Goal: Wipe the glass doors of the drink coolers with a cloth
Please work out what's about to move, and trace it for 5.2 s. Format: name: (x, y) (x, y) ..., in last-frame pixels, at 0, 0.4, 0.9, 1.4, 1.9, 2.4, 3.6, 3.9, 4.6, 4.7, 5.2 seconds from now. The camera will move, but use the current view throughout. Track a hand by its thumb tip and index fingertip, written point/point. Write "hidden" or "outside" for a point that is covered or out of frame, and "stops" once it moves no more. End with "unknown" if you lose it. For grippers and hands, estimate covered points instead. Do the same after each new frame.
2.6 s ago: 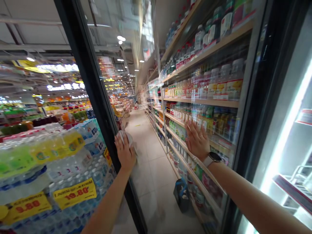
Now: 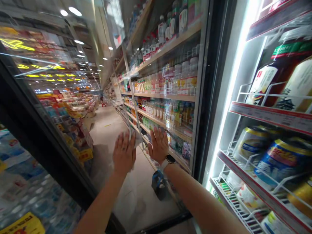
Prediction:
white cleaning cloth: (130, 142) (136, 143) (132, 129) (139, 153) (129, 138) (142, 157) (133, 155) (132, 134) (121, 125) (125, 130) (141, 162)
left hand: (134, 147)/(135, 135) (142, 149)/(141, 139) (138, 136)/(140, 124) (144, 156)/(147, 148) (136, 140)/(136, 129) (144, 161)/(148, 154) (139, 156)/(141, 147) (139, 138)/(141, 126) (130, 132)/(134, 120) (133, 134)/(136, 122) (142, 166)/(150, 159)

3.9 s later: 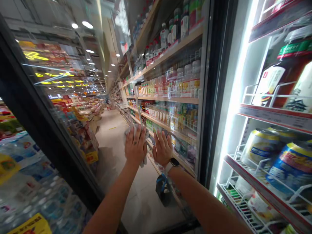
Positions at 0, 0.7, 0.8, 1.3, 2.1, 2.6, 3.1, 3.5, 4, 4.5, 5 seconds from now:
white cleaning cloth: (136, 137) (125, 128) (129, 132) (145, 165) (148, 169) (93, 132) (103, 190) (98, 141) (141, 167) (142, 135) (138, 136)
left hand: (143, 140)/(145, 129) (134, 134)/(137, 123) (137, 136)/(140, 125) (146, 169)/(154, 162) (150, 174)/(157, 168) (105, 140)/(103, 126) (114, 184)/(99, 182) (110, 142)/(102, 131) (146, 169)/(154, 162) (147, 139)/(153, 128) (145, 145)/(143, 130)
right hand: (155, 146)/(155, 134) (154, 146)/(155, 134) (155, 146)/(155, 133) (155, 146)/(155, 134) (155, 145)/(155, 134) (154, 146)/(155, 134) (154, 146)/(155, 135) (154, 145)/(154, 134) (154, 145)/(155, 134) (154, 145)/(153, 134) (145, 148)/(145, 133)

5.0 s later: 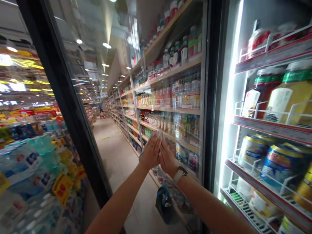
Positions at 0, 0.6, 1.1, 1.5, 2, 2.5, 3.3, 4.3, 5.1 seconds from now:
white cleaning cloth: (154, 142) (162, 138) (171, 132) (170, 155) (177, 129) (183, 165) (194, 161) (157, 174) (149, 158)
left hand: (160, 150)/(160, 137) (141, 148)/(139, 137) stops
right hand: (160, 153)/(161, 140) (158, 144)/(161, 132) (162, 137)/(173, 128) (165, 162)/(169, 152) (172, 133)/(179, 123) (177, 168)/(182, 159) (191, 161)/(200, 155) (158, 177)/(149, 174) (152, 165)/(141, 162)

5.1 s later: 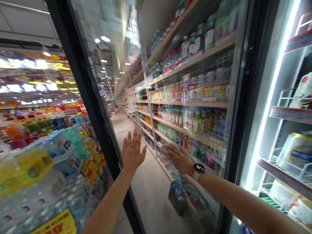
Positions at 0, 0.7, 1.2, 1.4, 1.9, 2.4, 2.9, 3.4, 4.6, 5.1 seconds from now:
white cleaning cloth: (170, 150) (150, 146) (145, 114) (138, 135) (147, 166) (147, 156) (151, 123) (161, 156) (166, 158) (165, 149)
left hand: (146, 145)/(140, 133) (144, 153)/(136, 139) (138, 150)/(127, 136) (138, 152)/(125, 138) (138, 151)/(127, 137) (133, 149)/(127, 137) (134, 148)/(127, 136) (159, 154)/(149, 140) (156, 146)/(151, 135) (155, 146)/(151, 136)
right hand: (173, 158)/(162, 153) (156, 154)/(143, 149) (150, 129)/(135, 117) (142, 142)/(128, 133) (155, 168)/(140, 170) (154, 161)/(140, 158) (157, 134)/(141, 124) (164, 162)/(153, 158) (173, 158)/(161, 156) (171, 154)/(159, 149)

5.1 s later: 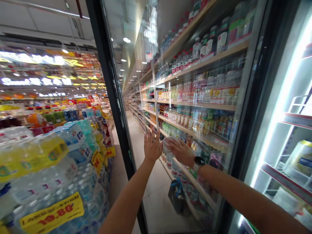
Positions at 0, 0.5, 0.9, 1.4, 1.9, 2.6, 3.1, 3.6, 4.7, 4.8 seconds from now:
white cleaning cloth: (170, 145) (178, 124) (174, 162) (185, 129) (184, 148) (185, 152) (187, 167) (184, 137) (188, 168) (189, 166)
left hand: (162, 141)/(159, 131) (163, 143)/(159, 131) (163, 143)/(159, 131) (172, 155)/(170, 145) (172, 153)/(170, 144) (173, 155)/(171, 146) (173, 156)/(171, 146) (174, 157)/(170, 146) (172, 154)/(170, 145) (172, 154)/(170, 145)
right hand: (176, 150)/(165, 144) (179, 137)/(170, 125) (180, 165)/(169, 162) (187, 137)/(178, 128) (187, 152)/(177, 146) (188, 156)/(179, 151) (190, 171)/(180, 165) (185, 146)/(177, 136) (194, 170)/(183, 168) (196, 168)/(184, 167)

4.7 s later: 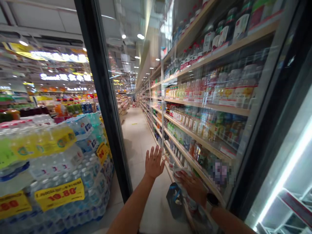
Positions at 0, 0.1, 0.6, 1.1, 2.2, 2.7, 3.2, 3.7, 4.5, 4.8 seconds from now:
white cleaning cloth: (181, 177) (182, 175) (196, 149) (198, 152) (212, 152) (229, 154) (229, 181) (211, 119) (170, 118) (158, 158)
left hand: (163, 159)/(161, 149) (163, 159)/(161, 149) (163, 161)/(161, 151) (164, 162)/(162, 152) (164, 159)/(161, 149) (164, 159)/(162, 150) (164, 160)/(161, 150) (165, 160)/(162, 150) (158, 163)/(160, 153) (141, 149)/(134, 138)
right hand: (187, 180)/(175, 176) (190, 178)/(176, 175) (198, 159)/(188, 147) (202, 161)/(189, 152) (204, 159)/(208, 146) (219, 157)/(232, 148) (223, 183)/(236, 177) (201, 131)/(207, 115) (173, 133)/(164, 118) (161, 165)/(150, 158)

